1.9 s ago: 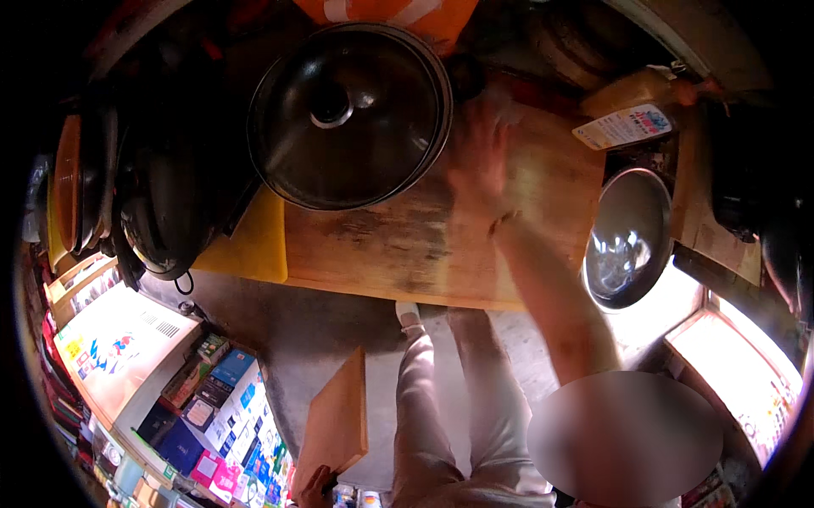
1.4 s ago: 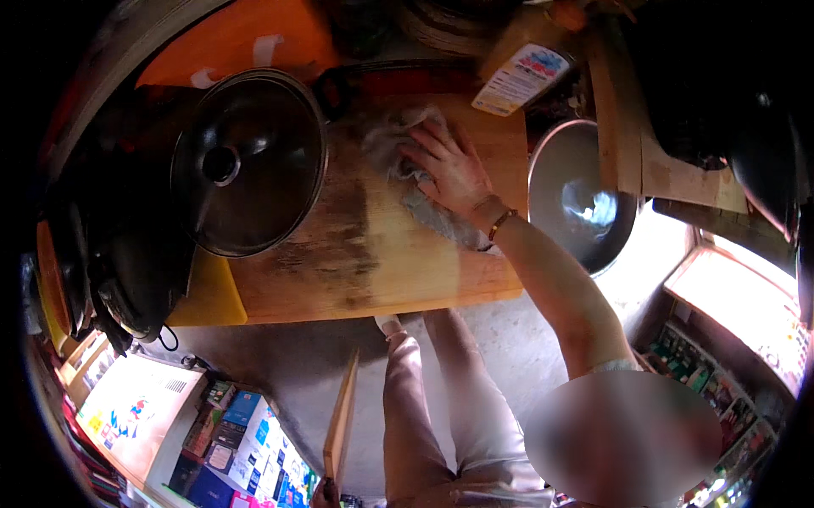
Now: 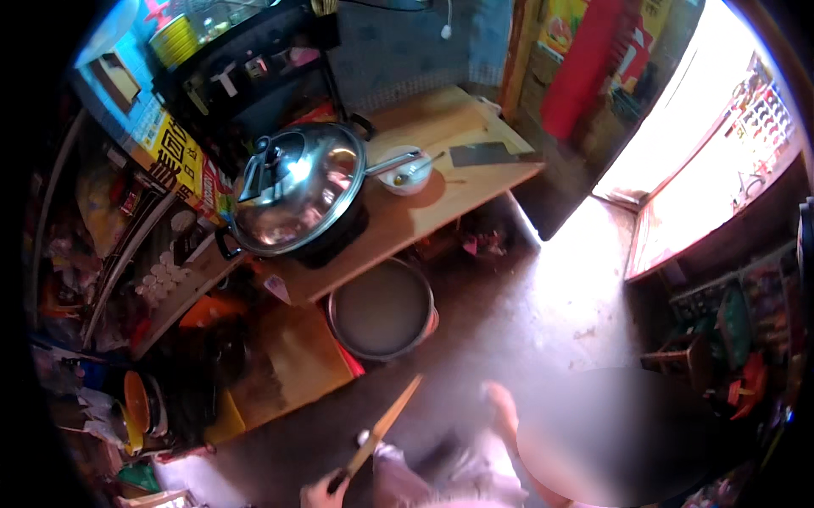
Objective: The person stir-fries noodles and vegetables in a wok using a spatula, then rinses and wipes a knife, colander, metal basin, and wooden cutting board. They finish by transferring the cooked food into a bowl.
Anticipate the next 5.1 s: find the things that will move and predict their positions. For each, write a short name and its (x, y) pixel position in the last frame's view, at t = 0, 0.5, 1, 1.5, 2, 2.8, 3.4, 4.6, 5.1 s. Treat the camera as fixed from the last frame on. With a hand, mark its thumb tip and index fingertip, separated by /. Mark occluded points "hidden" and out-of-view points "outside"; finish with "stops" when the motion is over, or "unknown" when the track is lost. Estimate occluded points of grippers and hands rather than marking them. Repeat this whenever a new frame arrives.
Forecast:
wooden cutting board: (384, 423) (516, 295) (500, 239) (471, 238) (462, 287) (488, 277) (490, 272) (548, 351) (502, 337)
grey cleaning cloth: (491, 394) (604, 220) (536, 266) (436, 114) (401, 129) (382, 112) (373, 127) (469, 240) (515, 261)
left hand: (347, 480)/(339, 471) (485, 341)/(471, 343) (463, 207)/(458, 206) (455, 273)/(442, 266) (489, 313)/(482, 315) (527, 302)/(522, 311) (515, 283)/(511, 295) (645, 403)/(640, 411) (676, 380)/(668, 387)
right hand: (477, 399)/(468, 392) (609, 223)/(605, 217) (546, 246)/(543, 249) (438, 113)/(434, 108) (403, 136)/(387, 133) (378, 112)/(370, 104) (378, 124)/(365, 123) (463, 229)/(450, 233) (507, 239)/(494, 254)

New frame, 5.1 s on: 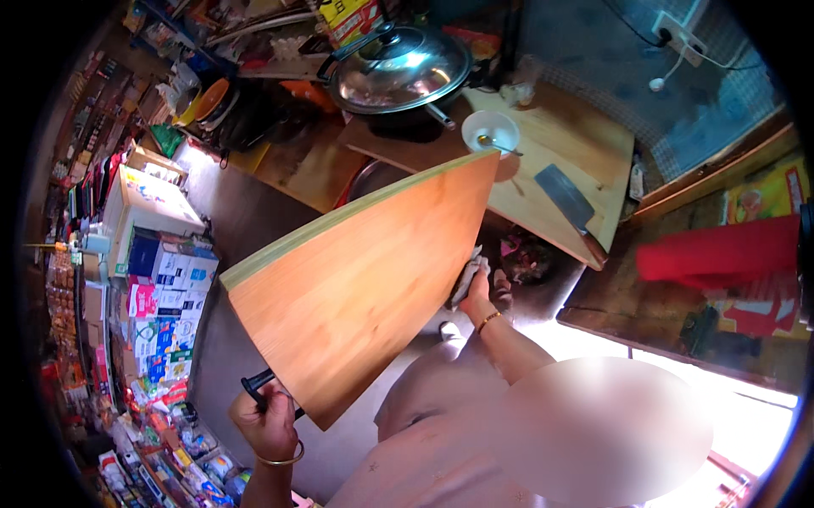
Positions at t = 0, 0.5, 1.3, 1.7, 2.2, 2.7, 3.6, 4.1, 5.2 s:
wooden cutting board: (362, 282) (517, 177) (624, 88) (628, 100) (633, 97) (602, 67) (580, 64) stops
grey cleaning cloth: (468, 279) (559, 278) (651, 110) (662, 128) (675, 105) (677, 117) (614, 153) (575, 165) (475, 150)
small clear plastic bag: (521, 83) (521, 83) (521, 83) (521, 83) (521, 83) (521, 83) (520, 91) (574, 109) (593, 124)
left hand: (274, 387)/(282, 392) (410, 289)/(419, 296) (611, 116)/(610, 77) (617, 93)/(615, 79) (615, 79)/(613, 69) (581, 54)/(577, 43) (522, 101)/(508, 77) (585, 114)/(578, 112) (465, 187)/(459, 183)
right hand: (482, 261)/(465, 257) (567, 262)/(546, 245) (652, 119)/(653, 110) (674, 137)/(670, 130) (679, 96)/(683, 102) (692, 122)/(691, 105) (625, 152)/(630, 145) (588, 177)/(585, 159) (478, 158)/(472, 151)

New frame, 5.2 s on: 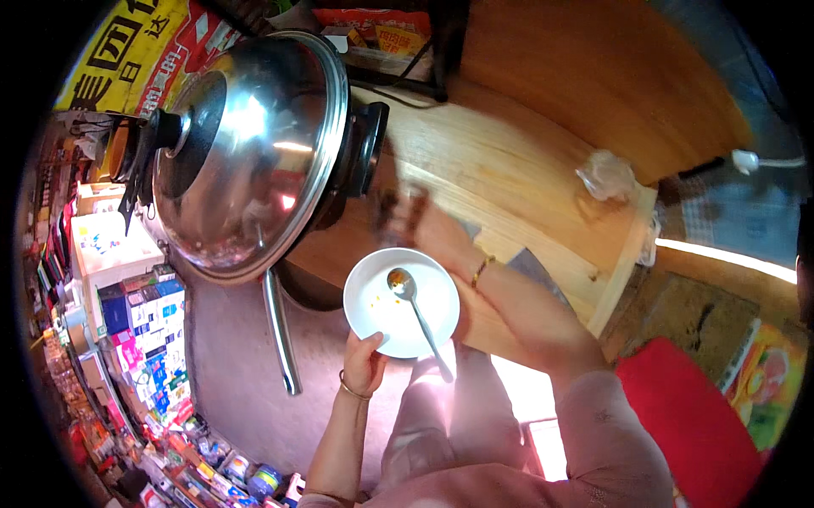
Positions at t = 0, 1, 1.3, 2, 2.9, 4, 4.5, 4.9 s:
grey cleaning cloth: (407, 222) (555, 308) (519, 270) (553, 352) (509, 396) hidden hidden (558, 262)
small white bowl with spoon: (402, 302) (469, 209) stops
steel cleaver: (537, 274) (553, 245) (549, 233) (555, 261) (395, 466) hidden hidden hidden
dark patterned curtain: hidden hidden hidden hidden hidden (408, 173) (408, 173) (387, 176)
left hand: (382, 333)/(379, 304) (500, 298)/(504, 294) (553, 323)/(529, 291) (553, 319)/(549, 324) (359, 459)/(357, 457) (499, 275)/(504, 265) (505, 227)/(510, 236) (377, 234)/(399, 222)
right hand: (412, 239)/(402, 226) (564, 305)/(575, 281) (544, 280)/(540, 253) (584, 345)/(579, 331) (455, 414)/(448, 393) (484, 374)/(493, 348) (494, 376)/(495, 359) (496, 375)/(494, 361)

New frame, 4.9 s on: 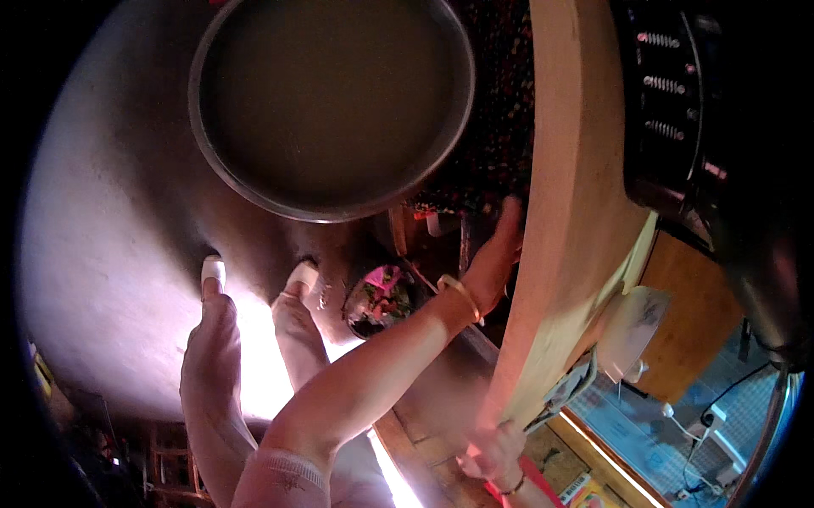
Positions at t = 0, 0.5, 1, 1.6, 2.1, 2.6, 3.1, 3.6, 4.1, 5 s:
small white bowl with spoon: (632, 330) (632, 330) (632, 330) (632, 330) (632, 330) (643, 337) (662, 326) stops
dark patterned curtain: (496, 127) (490, 91) (516, 31) (483, 83) hidden hidden hidden hidden hidden hidden
white bowl with blue stripes: hidden (535, 155) (546, 170) (454, 285) (530, 424) (598, 358) (624, 348) stops
domed steel wok lid: (783, 156) (783, 156) (783, 156) (783, 156) (783, 156) (783, 156) (783, 156) hidden hidden (358, 79)
long metal spatula: (751, 456) (751, 456) (751, 456) (751, 456) (751, 456) (751, 456) (751, 456) (751, 456) (751, 456) (792, 291)
left hand: (515, 206)/(543, 229) (513, 27)/(511, 31) (508, 48)/(507, 41) (519, 135)/(526, 134) (469, 384)/(480, 333) (500, 309)/(515, 272) unknown
right hand: (443, 457)/(452, 442) (491, 175)/(497, 159) (528, 193)/(516, 181) (413, 343)/(400, 353) (470, 465)/(458, 473) (579, 344)/(572, 325) (581, 350)/(573, 338) (563, 424)/(555, 422) (552, 442)/(539, 439) (725, 411)/(766, 340)

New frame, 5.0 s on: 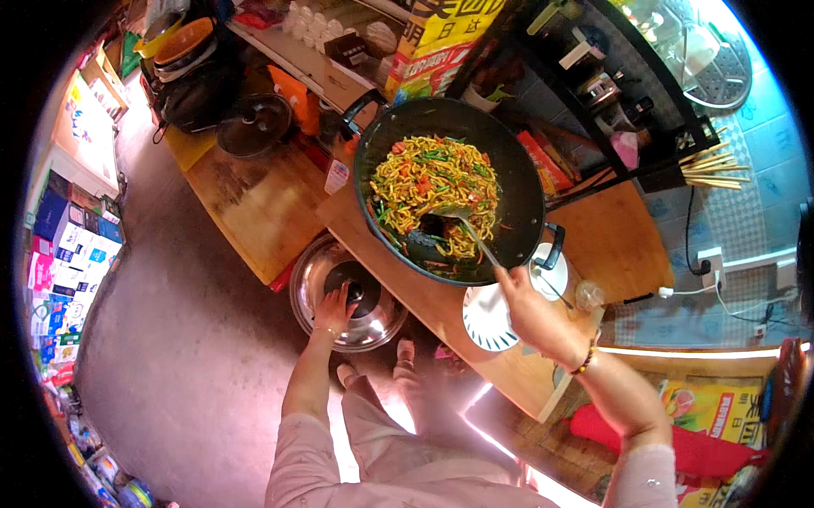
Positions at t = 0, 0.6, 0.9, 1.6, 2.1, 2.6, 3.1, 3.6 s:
white bowl with blue stripes: (491, 316) (493, 310) (489, 316) (286, 329) (328, 175) (443, 176) (450, 175) (388, 198)
long metal spatula: (481, 245) (526, 187) (519, 169) (494, 217) (526, 237) (578, 225) (539, 221) (551, 208)
stir-fried noodles with vegetables: (434, 190) (431, 190) (435, 187) (417, 190) (433, 184) (495, 158) (450, 187) (378, 221)
left hand: (351, 306)/(340, 282) (469, 327)/(458, 321) (459, 342)/(462, 336) (244, 373)/(252, 347) (247, 207)/(260, 199) (404, 169)/(395, 168) (395, 190)/(401, 181) (313, 232)/(340, 215)
right hand: (516, 308)/(503, 266) (539, 205)/(537, 212) (561, 204)/(546, 183) (513, 234)/(498, 224) (545, 258)/(524, 244) (612, 269)/(586, 251) (580, 297)/(573, 258) (579, 240)/(570, 226)

